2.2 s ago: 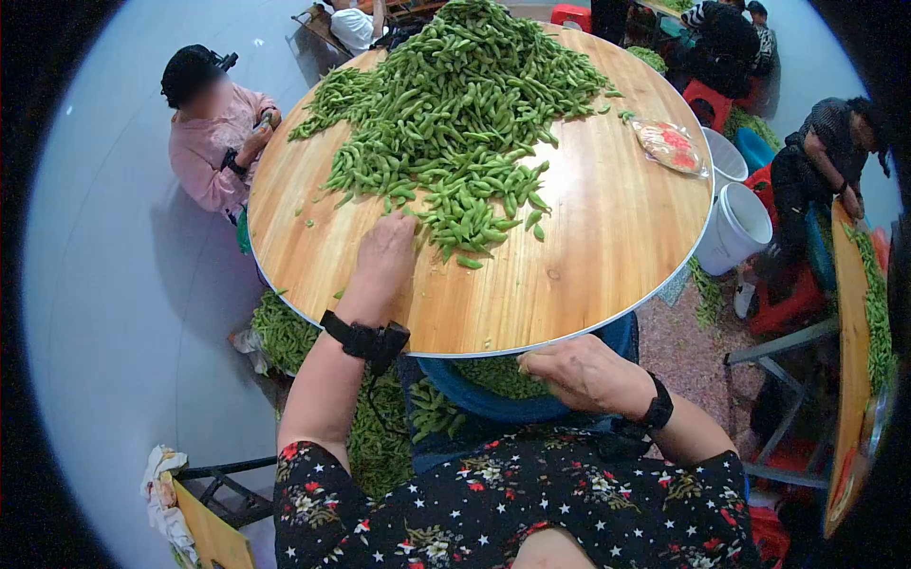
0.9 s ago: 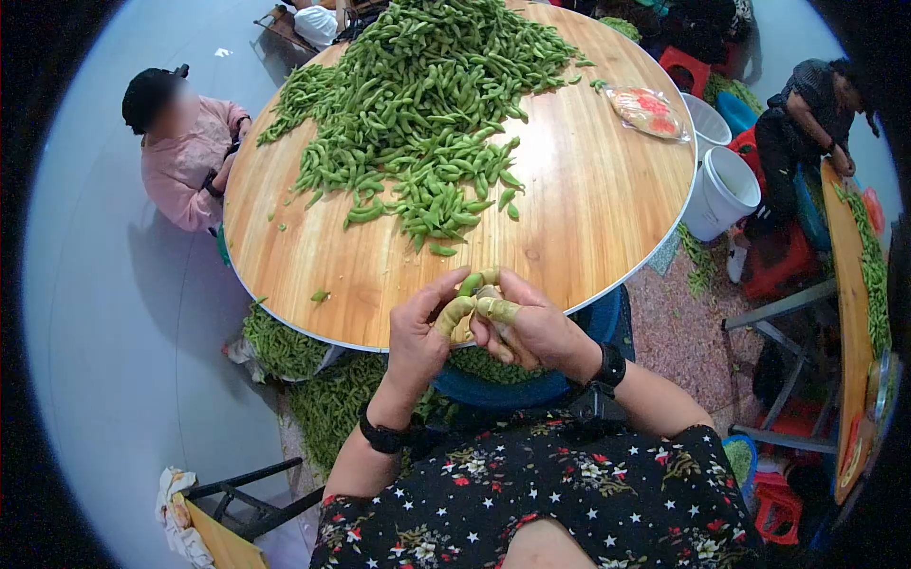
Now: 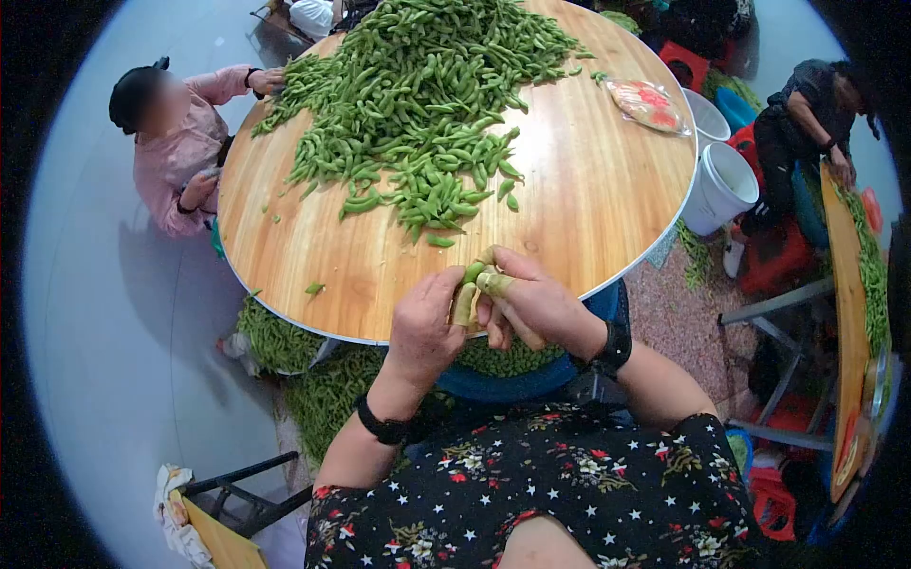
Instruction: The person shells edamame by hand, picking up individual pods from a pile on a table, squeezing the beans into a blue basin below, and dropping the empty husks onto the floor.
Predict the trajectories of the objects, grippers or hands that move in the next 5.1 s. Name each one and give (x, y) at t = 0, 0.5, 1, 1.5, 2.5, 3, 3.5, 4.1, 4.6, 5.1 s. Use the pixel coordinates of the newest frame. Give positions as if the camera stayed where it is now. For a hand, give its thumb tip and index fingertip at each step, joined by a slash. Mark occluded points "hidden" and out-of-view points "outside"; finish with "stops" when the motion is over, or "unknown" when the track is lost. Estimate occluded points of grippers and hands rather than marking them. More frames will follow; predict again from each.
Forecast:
small wooden-handled knife: (512, 316) (501, 260) (508, 264) (481, 299) (476, 312) (481, 331) (466, 294) (471, 307) (491, 328) (479, 273)
green edamame pod: (473, 272) (475, 263) (473, 265) (451, 313) hidden hidden hidden hidden hidden hidden
green edamame pod: hidden hidden hidden hidden (381, 225) (431, 293) (437, 267) (447, 273) stops
left hand: (466, 287)/(462, 267) (457, 278)/(463, 263) (462, 286)/(461, 257) (440, 333)/(445, 299) (367, 243)/(371, 226) (436, 297)/(439, 277) (430, 283)/(436, 246) (436, 292)/(447, 252) (441, 291)/(455, 265) (443, 291)/(449, 276)
right hand: (483, 274)/(474, 283) (482, 266)/(491, 253) (490, 273)/(492, 260) (459, 327)/(472, 319) (468, 328)/(454, 308) (457, 285)/(452, 297) (453, 291)/(455, 301) (457, 294)/(449, 296) (465, 286)/(453, 289) (463, 280)/(468, 264)

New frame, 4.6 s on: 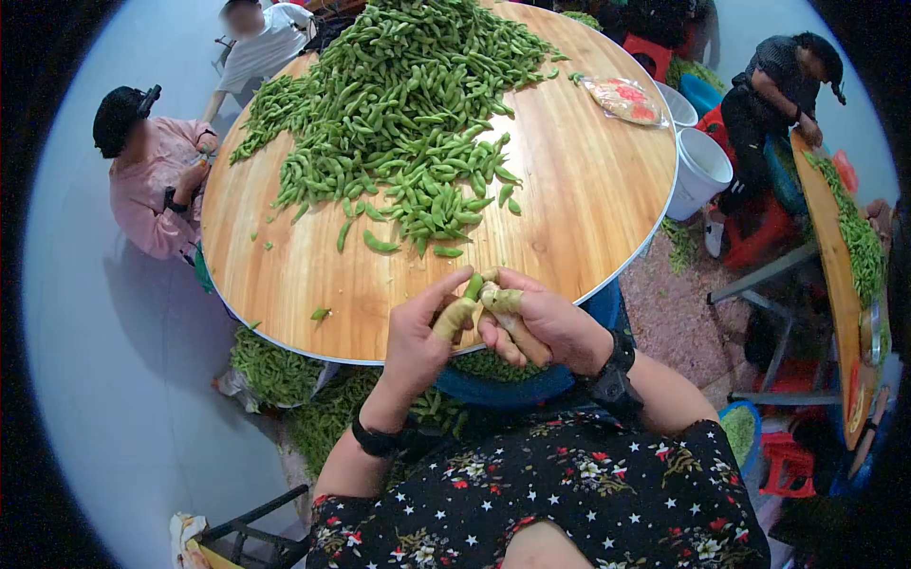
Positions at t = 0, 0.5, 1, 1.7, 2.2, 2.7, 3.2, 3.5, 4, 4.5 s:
small wooden-handled knife: (517, 330) (499, 277) (496, 265) (512, 312) (519, 303) (523, 295) (512, 300) (511, 300) (516, 309) (524, 313)
green edamame pod: (474, 286) (470, 280) (465, 278) (413, 318) hidden hidden hidden hidden hidden hidden
green edamame pod: hidden hidden hidden hidden hidden hidden (467, 248) (465, 259) (492, 276) (487, 271)
left hand: (462, 300)/(471, 273) (460, 300)/(465, 285) (463, 298)/(464, 288) (412, 332)/(411, 314) (369, 202)/(370, 192) (369, 182)/(375, 175) (453, 264)/(456, 247) (459, 289)/(455, 253) (481, 305)/(483, 265) (487, 300)/(475, 280)
right hand: (487, 292)/(473, 296) (484, 285)/(486, 270) (484, 276)/(490, 266) (510, 322)/(506, 312) (511, 313)/(504, 315) (517, 301)/(498, 297) (495, 276)/(473, 262) (495, 274)/(480, 264) (498, 293)/(485, 288) (494, 279)/(482, 277)

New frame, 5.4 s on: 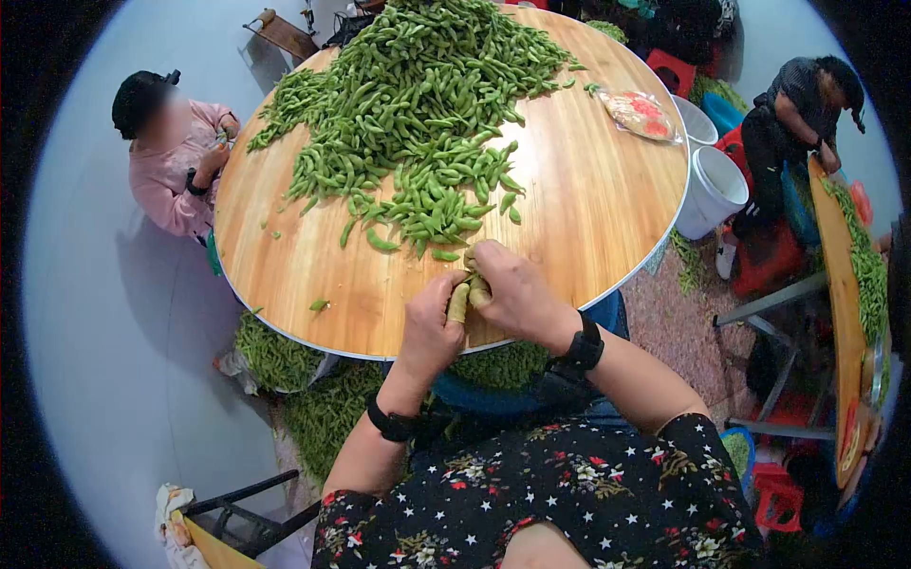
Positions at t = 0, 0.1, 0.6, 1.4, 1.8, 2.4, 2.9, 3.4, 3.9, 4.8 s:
small wooden-handled knife: hidden hidden hidden (504, 274) (503, 287) (500, 310) (502, 309) (537, 344) (521, 322) hidden
curved green edamame pod: (380, 242) (380, 242) (380, 242) (380, 242) (380, 242) (436, 271) (475, 282) (484, 301) (484, 269) (478, 265)
left hand: (463, 293)/(465, 276) (460, 291)/(462, 275) (463, 291)/(469, 277) (459, 294)/(447, 256) (326, 378)/(314, 358) (423, 263)/(427, 247) (465, 310)/(469, 277) (469, 319)/(485, 295) (475, 300)/(476, 273) (468, 284)/(469, 265)
right hand: (473, 283)/(477, 264) (475, 283)/(477, 263) (493, 274)/(486, 253) (497, 284)/(502, 276) (531, 373)/(524, 365) (493, 308)/(479, 314) (491, 293)/(482, 297) (505, 303)/(490, 310) (492, 278)/(484, 288) (488, 271)/(494, 244)

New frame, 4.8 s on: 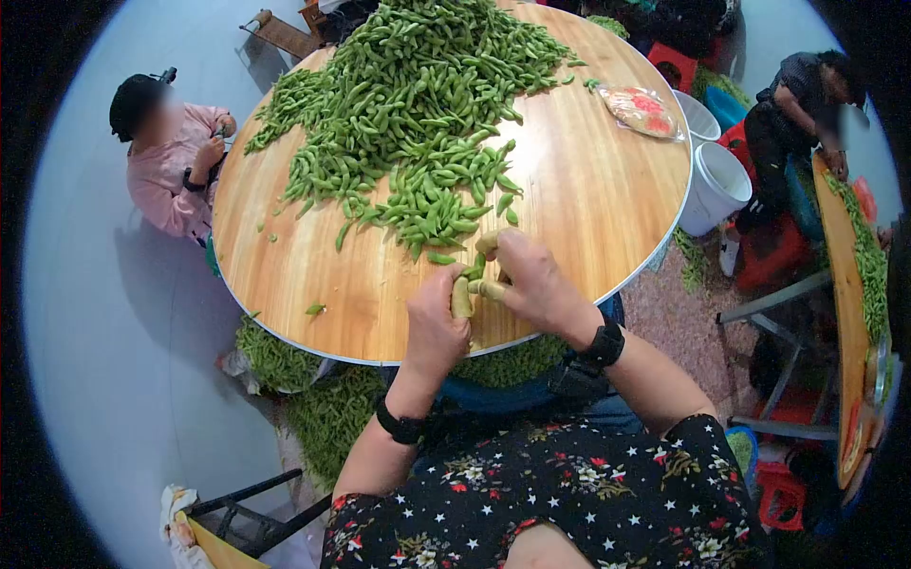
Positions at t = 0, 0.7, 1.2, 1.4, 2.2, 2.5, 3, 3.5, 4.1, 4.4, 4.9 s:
small wooden-handled knife: hidden hidden hidden hidden (570, 327) (553, 323) (560, 322) (521, 313) (515, 301) (512, 296) (507, 286)
curved green edamame pod: (474, 269) (474, 286) (468, 299) (470, 314) (410, 384) hidden hidden hidden hidden hidden hidden
small edamame piece: hidden hidden hidden hidden (476, 316) (476, 316) (485, 323) (494, 330) hidden hidden hidden
left hand: (464, 288)/(464, 269) (465, 300)/(466, 278) (462, 314)/(465, 285) (459, 332)/(468, 297) (413, 391)/(409, 374) (437, 365)/(428, 331) (513, 380)/(514, 365) (487, 342)/(489, 329) (397, 395)/(377, 391) (315, 217)/(322, 206) (326, 219)/(330, 210)
right hand: (483, 276)/(489, 249) (498, 296)/(501, 279) (487, 298)/(488, 277) (487, 317)/(481, 291) (540, 316)/(531, 314) (516, 307)/(511, 301) (526, 308)/(521, 300) (504, 328)/(498, 320) (503, 383)/(499, 374) (489, 319)/(475, 303) (497, 288)/(483, 269)

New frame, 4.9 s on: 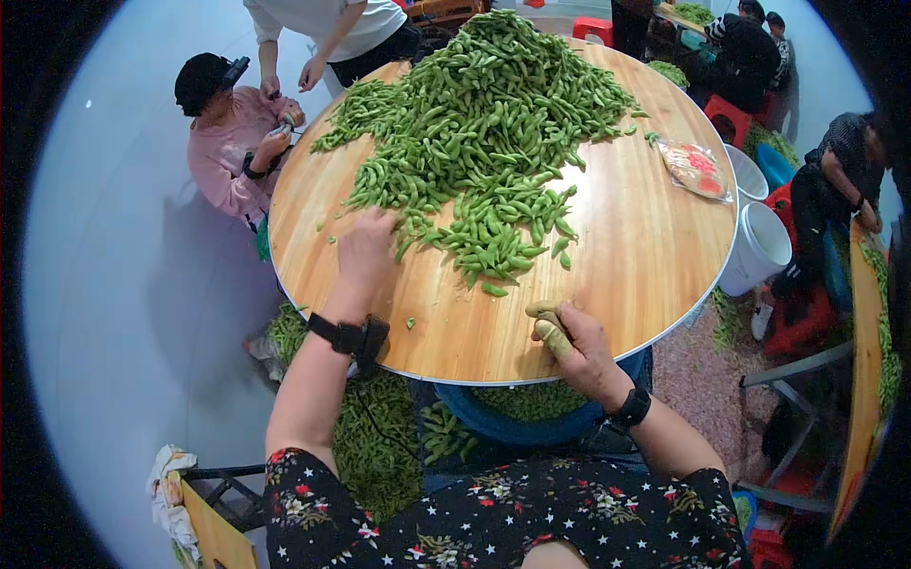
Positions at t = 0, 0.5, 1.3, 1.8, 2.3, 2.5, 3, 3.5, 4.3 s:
small wooden-handled knife: (554, 326) (542, 351) (560, 372) (554, 362) (560, 315) (561, 311) (565, 302) hidden hidden
green edamame pod: hidden (519, 315) (522, 327) (527, 312) (535, 321) (537, 321) (542, 327) (529, 327) (418, 384)
left hand: (391, 233)/(396, 225) (497, 342)/(519, 299) (508, 336)/(522, 312) (531, 340)/(519, 314) (526, 333)/(526, 313) (528, 340)/(530, 318) (532, 335)/(536, 317) (515, 338)/(507, 337) (425, 405)/(412, 394)
right hand: (545, 326)/(534, 306) (536, 334)/(521, 327) (538, 331)/(522, 332) (533, 326)/(525, 331) (541, 327)/(547, 300) (539, 332)/(544, 310) (556, 315)/(554, 307) (556, 390)/(565, 383) (556, 400)/(559, 391)

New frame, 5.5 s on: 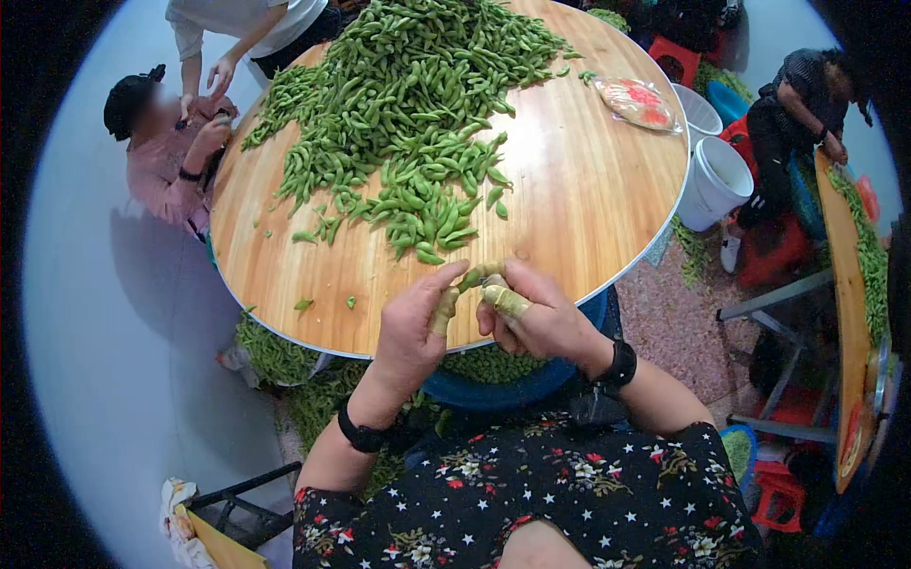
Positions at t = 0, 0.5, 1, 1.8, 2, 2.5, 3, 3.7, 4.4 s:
small wooden-handled knife: (510, 313) (507, 331) (507, 336) (497, 278) (493, 287) (498, 286) (504, 285) (492, 304) (493, 304)
green edamame pod: (471, 277) (476, 296) (463, 290) (468, 288) (471, 300) hidden hidden hidden hidden
green edamame pod: hidden hidden hidden hidden hidden hidden (425, 259) (462, 286) (468, 297)
left hand: (450, 298)/(463, 263) (455, 316)/(470, 285) (458, 305)/(458, 290) (461, 307)/(462, 281) (462, 300)/(454, 272) (358, 359)/(347, 336) (416, 271)/(421, 251) (449, 297)/(456, 278) (453, 304)/(453, 295)
right hand: (490, 285)/(480, 294) (482, 299)/(474, 305) (474, 294)/(466, 302) (490, 284)/(493, 272) (482, 299)/(484, 286) (508, 368)/(497, 359) (491, 290)/(483, 270) (481, 302)/(487, 297) (490, 315)/(485, 294)

